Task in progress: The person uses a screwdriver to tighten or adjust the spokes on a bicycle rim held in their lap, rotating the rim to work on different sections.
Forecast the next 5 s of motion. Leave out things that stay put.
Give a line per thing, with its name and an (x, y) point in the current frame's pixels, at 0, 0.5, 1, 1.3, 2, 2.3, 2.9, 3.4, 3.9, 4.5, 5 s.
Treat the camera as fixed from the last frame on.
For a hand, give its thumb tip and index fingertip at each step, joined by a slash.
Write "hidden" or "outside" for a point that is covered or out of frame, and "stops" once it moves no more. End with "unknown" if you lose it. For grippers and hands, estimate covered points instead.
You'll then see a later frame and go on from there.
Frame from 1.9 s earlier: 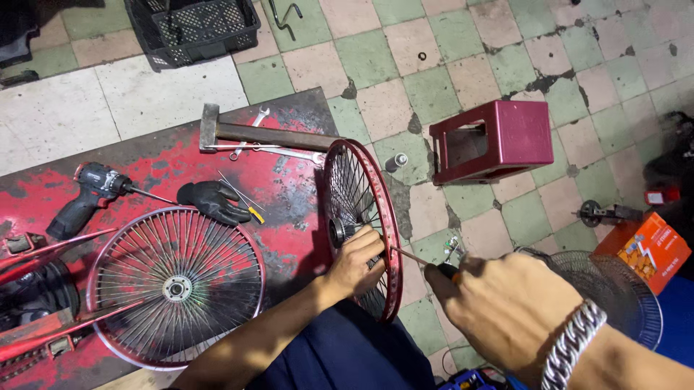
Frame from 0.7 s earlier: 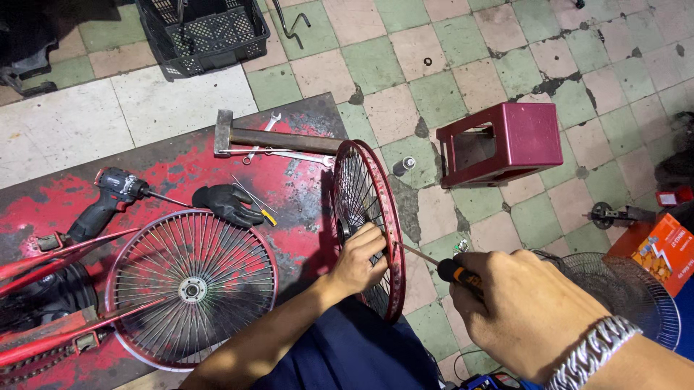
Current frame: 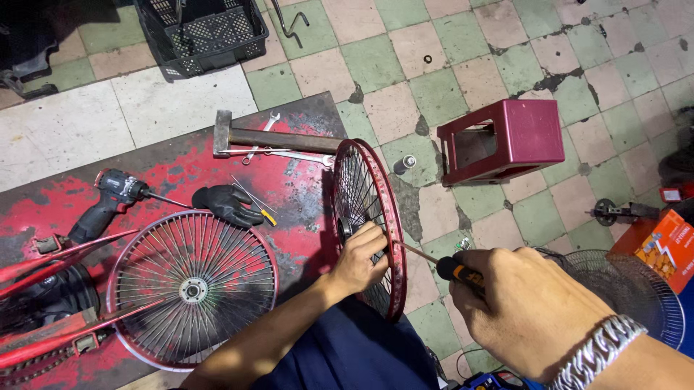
black and orange screwdriver: (448, 268) (446, 265) (446, 265) (446, 265) (444, 261) (437, 258) (448, 245) (451, 249) (445, 241) (406, 265) (399, 265)
left hand: (393, 254)/(391, 246) (391, 255)/(392, 244) (392, 255)/(390, 245) (392, 254)/(391, 244) (385, 255)/(388, 246) (390, 252)/(390, 245) (385, 249)/(391, 240) (383, 245)/(389, 234) (379, 241)/(389, 229) (375, 232)/(375, 220) (371, 229)/(371, 217)
right hand: (460, 293)/(476, 296) (457, 289)/(472, 294) (456, 289)/(470, 294) (455, 289)/(468, 293) (455, 282)/(453, 237) (442, 280)/(425, 237) (447, 259)/(468, 232) (436, 268)/(461, 224) (451, 258)/(457, 229) (379, 262)/(395, 239) (369, 261)/(388, 237)

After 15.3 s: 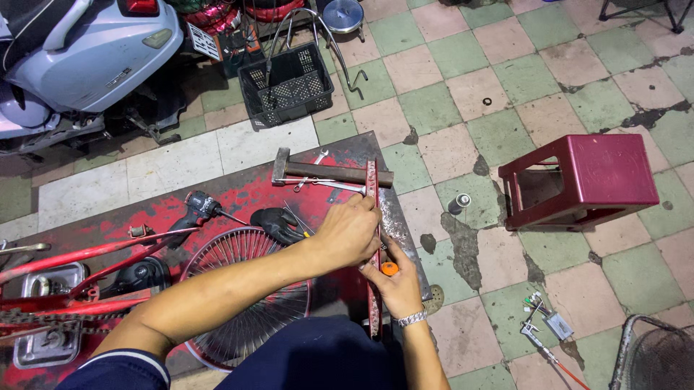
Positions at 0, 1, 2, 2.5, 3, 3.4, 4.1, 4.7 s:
black and orange screwdriver: (388, 266) (390, 267) (388, 268) (386, 268) (388, 269) (386, 270) (404, 256) (398, 264)
left hand: (373, 239)/(369, 224) (374, 241)/(372, 223) (371, 242)/(367, 224) (373, 243)/(367, 224) (371, 244)/(369, 224) (370, 245)/(367, 225) (379, 251)/(379, 239) (376, 253)/(384, 232)
right hand: (359, 266)/(379, 233) (361, 266)/(380, 236) (359, 267)/(381, 233) (357, 268)/(379, 234) (359, 266)/(378, 234) (358, 269)/(379, 235) (387, 252)/(387, 241) (385, 252)/(387, 242)

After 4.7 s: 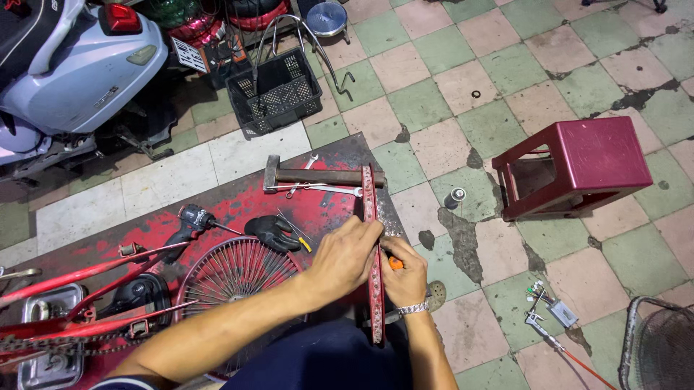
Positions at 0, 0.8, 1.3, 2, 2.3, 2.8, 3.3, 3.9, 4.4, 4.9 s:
red spoked bicycle wheel with dark hub: (373, 255) (373, 254) (373, 252) (374, 253) (371, 253) (372, 255) (370, 253) (369, 254) (372, 251) (371, 240)
left hand: (370, 253)/(377, 232) (372, 261)/(384, 240) (378, 257)/(384, 235) (378, 258)/(386, 234) (376, 255)/(385, 236) (379, 259)/(389, 233) (360, 237)/(364, 223) (368, 261)/(366, 239) (340, 227)/(337, 219) (329, 230)/(327, 229)

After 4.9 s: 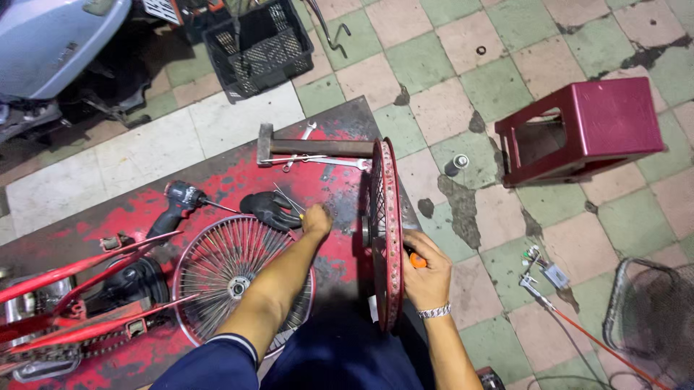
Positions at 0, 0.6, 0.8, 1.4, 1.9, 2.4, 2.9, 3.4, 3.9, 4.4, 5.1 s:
red spoked bicycle wheel with dark hub: (385, 234) (377, 230) (377, 230) (375, 231) (374, 231) (376, 232) (374, 227) (375, 219) (379, 214) (367, 223) (356, 227)
black and orange screwdriver: (416, 259) (404, 247) (425, 248) (457, 321) (430, 324) (404, 322) (417, 306) (426, 300) (421, 295) (435, 324) (432, 335)
left hand: (328, 211)/(326, 209) (370, 250)/(371, 233) (372, 252)/(374, 230) (390, 282)/(376, 247) (390, 278)/(380, 256) (389, 275)/(388, 260) (396, 278)/(386, 261) (397, 273)/(391, 256) (400, 272)/(393, 259) (391, 283)/(382, 267) (379, 283)/(375, 267)
right hand: (399, 246)/(405, 237) (388, 235)/(391, 227) (408, 236)/(416, 219) (571, 359)/(539, 347) (492, 377)/(472, 364) (418, 370)/(422, 354) (485, 341)/(445, 355) (450, 330)/(445, 337) (430, 341)/(433, 330) (440, 337)/(448, 314) (457, 389)/(453, 327)

